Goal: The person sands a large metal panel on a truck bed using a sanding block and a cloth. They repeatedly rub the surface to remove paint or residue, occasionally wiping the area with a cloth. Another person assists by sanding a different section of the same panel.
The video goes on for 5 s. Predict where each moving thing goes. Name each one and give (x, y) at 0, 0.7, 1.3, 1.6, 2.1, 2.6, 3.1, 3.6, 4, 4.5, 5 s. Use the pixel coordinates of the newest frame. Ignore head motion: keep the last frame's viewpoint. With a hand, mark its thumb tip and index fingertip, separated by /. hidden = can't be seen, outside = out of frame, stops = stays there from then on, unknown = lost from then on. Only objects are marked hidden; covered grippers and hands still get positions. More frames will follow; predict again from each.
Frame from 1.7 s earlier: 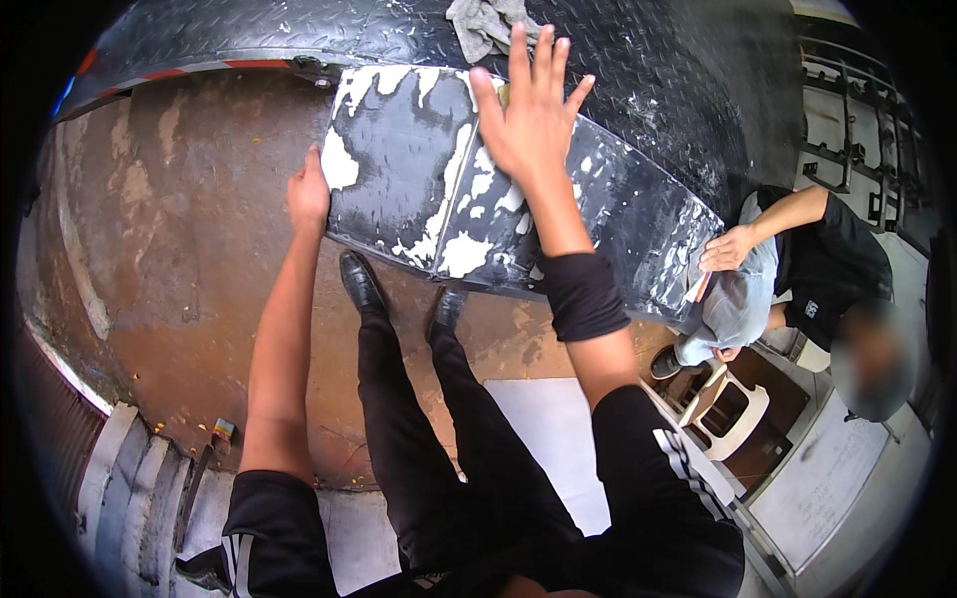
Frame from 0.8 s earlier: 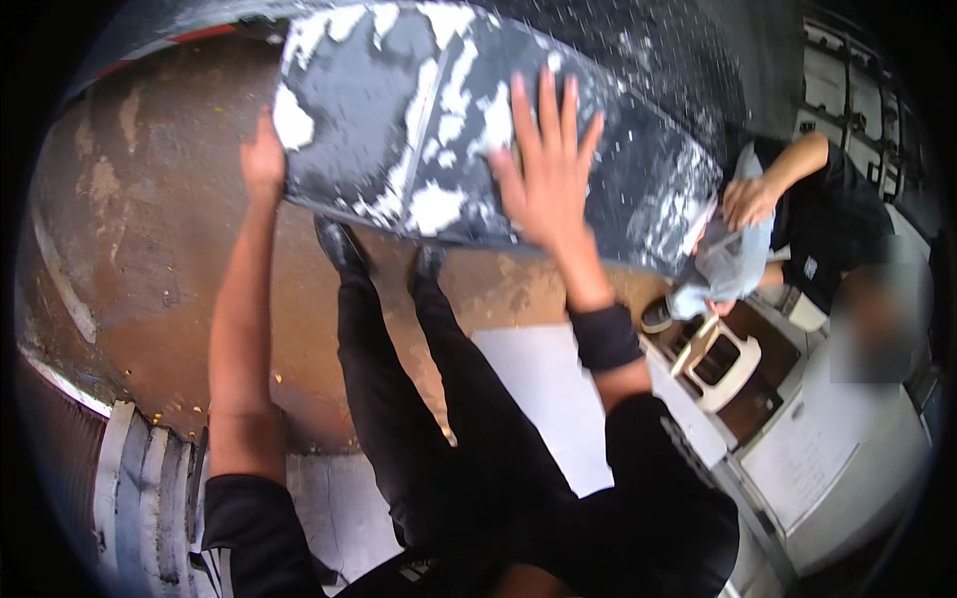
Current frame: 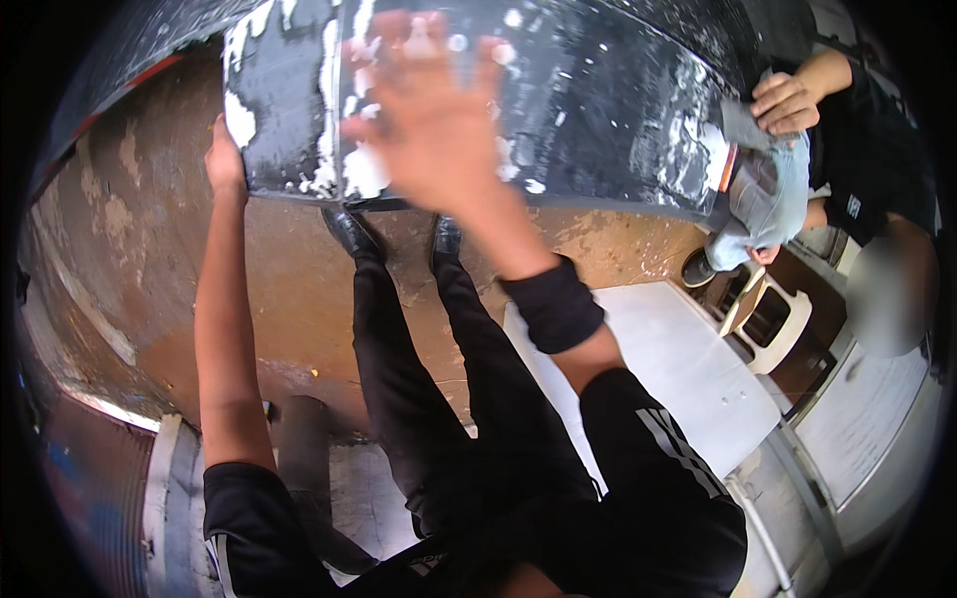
gray and yellow sandpaper: hidden (647, 140) (643, 180) stops
left hand: (221, 116)/(238, 127) (216, 116)/(225, 118) (214, 116)/(226, 119) (216, 112)/(229, 122) (218, 115)/(231, 123) (217, 114)/(233, 122) (220, 113)/(237, 125) (313, 87)/(284, 37) (439, 128)/(420, 53) (499, 149)/(479, 73) (518, 175)/(536, 116)
right hand: (373, 120)/(382, 47) (611, 126)/(637, 91) (464, 220)/(445, 168) (453, 228)/(431, 179) (463, 217)/(446, 168) (501, 189)/(491, 142) (517, 171)/(518, 119) (622, 88)/(654, 61) (609, 87)/(642, 58) stops

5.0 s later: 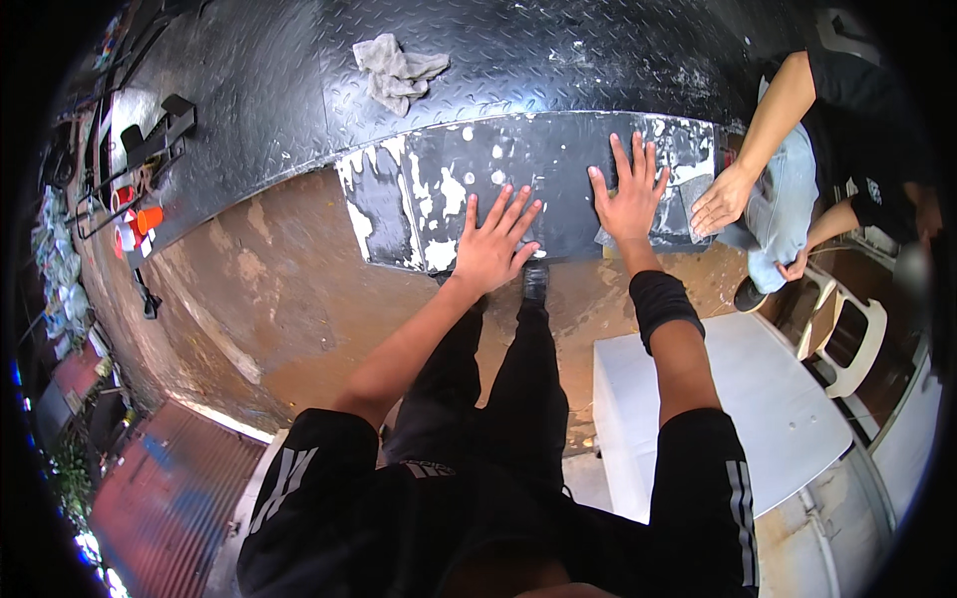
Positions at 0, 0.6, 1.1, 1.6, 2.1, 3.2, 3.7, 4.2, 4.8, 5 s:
left hand: (536, 245)/(539, 204) (549, 251)/(547, 203) (544, 245)/(536, 198) (531, 243)/(522, 199) (416, 422)/(399, 420) (362, 343)/(363, 341) (362, 319)/(363, 317) (374, 311)/(369, 294) (465, 248)/(456, 200) (462, 255)/(452, 209)
right hand: (594, 170)/(614, 137) (591, 169)/(612, 137) (590, 169)/(612, 137) (580, 160)/(601, 126) (651, 230)/(656, 196) (635, 343)/(643, 337) (594, 428)/(604, 422) (601, 430)/(612, 421) (574, 479)/(578, 472) (570, 476)/(573, 472)

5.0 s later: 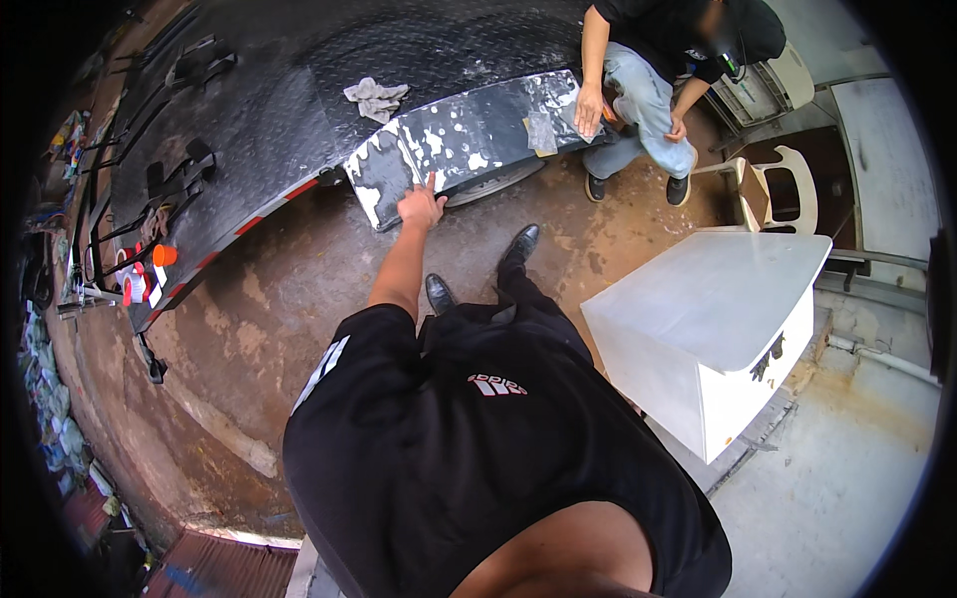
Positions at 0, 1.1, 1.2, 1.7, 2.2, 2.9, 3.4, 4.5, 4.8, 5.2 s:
left hand: (445, 199)/(430, 171) (447, 212)/(441, 182) (448, 210)/(440, 181) (449, 192)/(428, 168) (449, 164)/(422, 145) (420, 209)/(399, 202) (379, 329)/(378, 339) (392, 329)/(391, 335) (390, 297)/(389, 302) (394, 303)/(394, 305)
right hand: (614, 401)/(615, 398) (611, 379)/(610, 369) (612, 378)/(610, 368) (606, 372)/(608, 367) (603, 361)/(605, 358) (607, 352)/(605, 343) (602, 339)/(599, 331) (602, 322)/(606, 316) (595, 332)/(598, 325) (586, 334)/(589, 327)

